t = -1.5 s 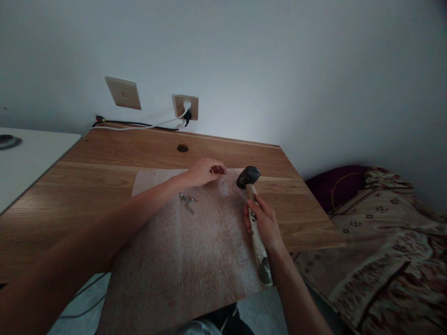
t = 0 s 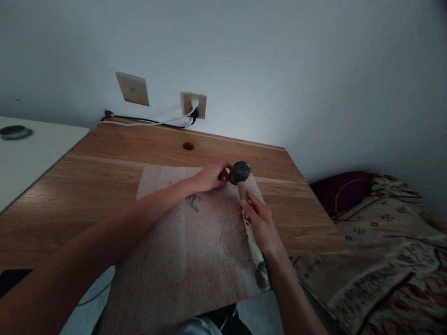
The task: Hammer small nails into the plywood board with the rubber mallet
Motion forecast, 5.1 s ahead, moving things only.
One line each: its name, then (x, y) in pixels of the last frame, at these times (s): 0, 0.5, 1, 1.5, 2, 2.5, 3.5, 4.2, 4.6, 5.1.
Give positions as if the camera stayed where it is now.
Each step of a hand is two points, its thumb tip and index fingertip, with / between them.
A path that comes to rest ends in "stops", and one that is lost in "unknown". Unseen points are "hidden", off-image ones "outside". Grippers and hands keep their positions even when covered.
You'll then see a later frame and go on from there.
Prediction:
rubber mallet with white handle: (248, 216) (250, 218) (249, 218) (249, 217) (249, 216) (242, 214) (238, 217) (240, 215) (240, 216) (235, 215)
small nail: hidden hidden hidden hidden hidden hidden hidden (201, 170) (207, 176) (210, 177)
left hand: (223, 182)/(233, 174) (196, 201)/(197, 197) (209, 184)/(208, 190) (213, 180)/(214, 185) (218, 182)/(223, 184) (216, 184)/(222, 177) (212, 181)/(221, 172) (202, 177)/(211, 181) (205, 180)/(211, 183) (207, 183)/(212, 179)
right hand: (240, 200)/(240, 208) (240, 201)/(240, 207) (240, 200)/(241, 208) (241, 200)/(242, 210) (241, 200)/(242, 209) (233, 197)/(235, 205) (232, 202)/(230, 205) (235, 202)/(233, 205) (234, 202)/(232, 203) (229, 203)/(226, 202)

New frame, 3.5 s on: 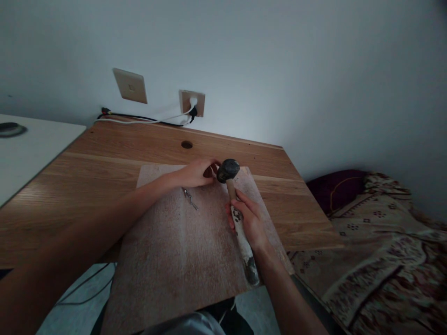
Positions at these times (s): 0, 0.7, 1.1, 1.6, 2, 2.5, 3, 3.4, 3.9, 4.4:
rubber mallet with white handle: (237, 213) (239, 212) (238, 212) (234, 212) (230, 212) stops
small nail: hidden (200, 168) (205, 174) (208, 175) (207, 169) stops
left hand: (211, 179)/(219, 169) (201, 175)/(210, 178) (204, 178)/(209, 180) (206, 181)/(211, 177) (209, 182)/(215, 173) (208, 182)/(217, 173) (209, 183)/(217, 173) (207, 182)/(216, 172) (207, 182)/(218, 172) (204, 182)/(214, 174)
right hand: (230, 199)/(228, 201) (233, 199)/(232, 202) (232, 199)/(230, 200) (227, 200)/(224, 199) (223, 201)/(217, 198) (223, 201)/(217, 197) (222, 202)/(217, 198) (221, 202)/(215, 200) (221, 203)/(215, 197) (219, 201)/(219, 203)

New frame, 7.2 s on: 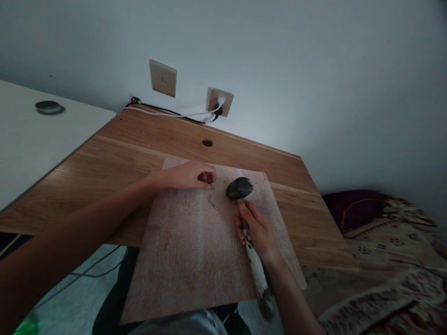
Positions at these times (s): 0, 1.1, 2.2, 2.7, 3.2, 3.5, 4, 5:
rubber mallet with white handle: (249, 237) (248, 238) (247, 236) (248, 208) (237, 214) (237, 213) (238, 214) (234, 212)
small nail: (211, 186) (210, 181) (214, 175) (217, 170) (215, 167) (215, 167) hidden hidden
left hand: (208, 188)/(209, 187) (207, 178)/(205, 177) (210, 178)/(214, 180) (211, 179)/(221, 171) (211, 178)/(223, 164) (211, 177)/(222, 166) (208, 182)/(214, 183) (204, 177)/(210, 179)
right hand: (238, 202)/(233, 207) (238, 203)/(233, 207) (238, 203)/(234, 208) (238, 178)/(232, 181) (227, 184)/(222, 186) (228, 185)/(221, 186) (229, 184)/(225, 187) (229, 185)/(221, 187)

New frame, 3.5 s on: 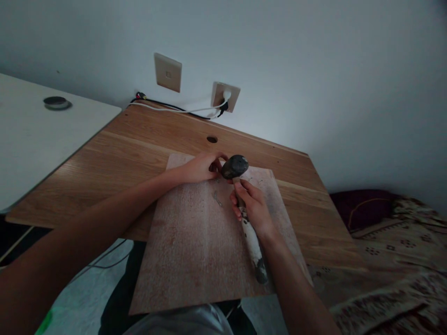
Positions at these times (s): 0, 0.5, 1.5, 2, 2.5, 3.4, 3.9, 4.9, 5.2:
rubber mallet with white handle: (243, 210) (244, 211) (241, 209) (238, 208) (236, 211) (243, 209) (241, 210) (228, 212) (230, 210)
left hand: (217, 174)/(228, 163) (213, 179)/(219, 179) (210, 174)/(216, 176) (210, 174)/(221, 164) (209, 173)/(220, 163) (214, 187)/(218, 191) (204, 172)/(206, 174) (202, 174)/(212, 161) (202, 174)/(212, 159)
right hand: (234, 182)/(227, 183) (236, 181)/(231, 184) (236, 182)/(227, 183) (232, 183)/(221, 180) (229, 184)/(222, 185) (239, 182)/(231, 182) (237, 183)/(230, 183) (215, 181)/(209, 180) (220, 181)/(215, 180)

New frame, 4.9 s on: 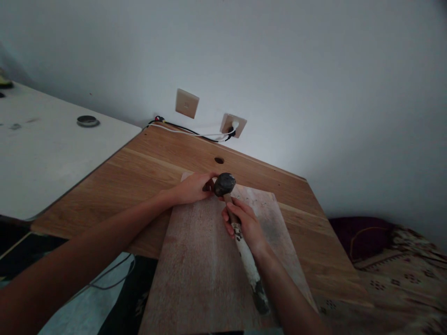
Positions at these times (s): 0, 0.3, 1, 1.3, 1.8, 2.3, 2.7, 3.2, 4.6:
rubber mallet with white handle: (237, 232) (240, 231) (251, 229) (250, 229) (247, 229) (239, 233) (229, 231) (236, 236) (261, 250)
small nail: (212, 182) (214, 184) (214, 190) (213, 192) (213, 192) hidden hidden hidden hidden
left hand: (210, 192)/(220, 181) (210, 193)/(221, 179) (218, 201)/(221, 204) (203, 188)/(206, 190) (204, 191)/(207, 192) (203, 192)/(209, 186) (205, 192)/(211, 179) (202, 191)/(211, 182) (205, 193)/(210, 188)
right hand: (227, 201)/(219, 200) (232, 201)/(225, 200) (245, 198)/(237, 197) (244, 199)/(236, 196) (242, 200)/(235, 199) (229, 199)/(221, 200) (217, 201)/(211, 200) (227, 205)/(222, 202) (278, 256)/(270, 242)

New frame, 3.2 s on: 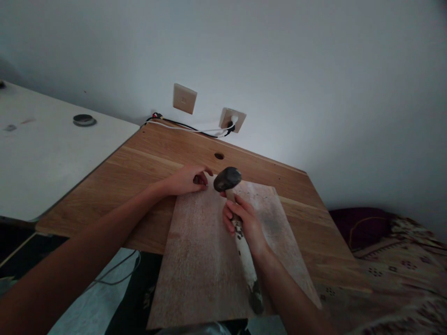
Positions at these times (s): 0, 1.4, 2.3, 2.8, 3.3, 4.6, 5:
rubber mallet with white handle: (238, 230) (263, 243) (263, 243) (263, 243) (263, 243) (247, 238) (252, 236)
plywood board: (229, 241) (229, 241) (253, 236) (300, 230) (290, 228) (226, 233) (227, 234)
left hand: (203, 187)/(212, 178) (206, 189)/(212, 184) (214, 198)/(217, 168) (267, 199)/(265, 187) (260, 208)/(257, 202) (201, 179)/(202, 181) (206, 171)/(207, 171)
right hand: (229, 200)/(224, 197) (280, 248)/(272, 235) (279, 281)/(272, 267) (353, 283)/(358, 272) (374, 284)/(379, 283) (274, 228)/(266, 206) (271, 192)/(269, 186)

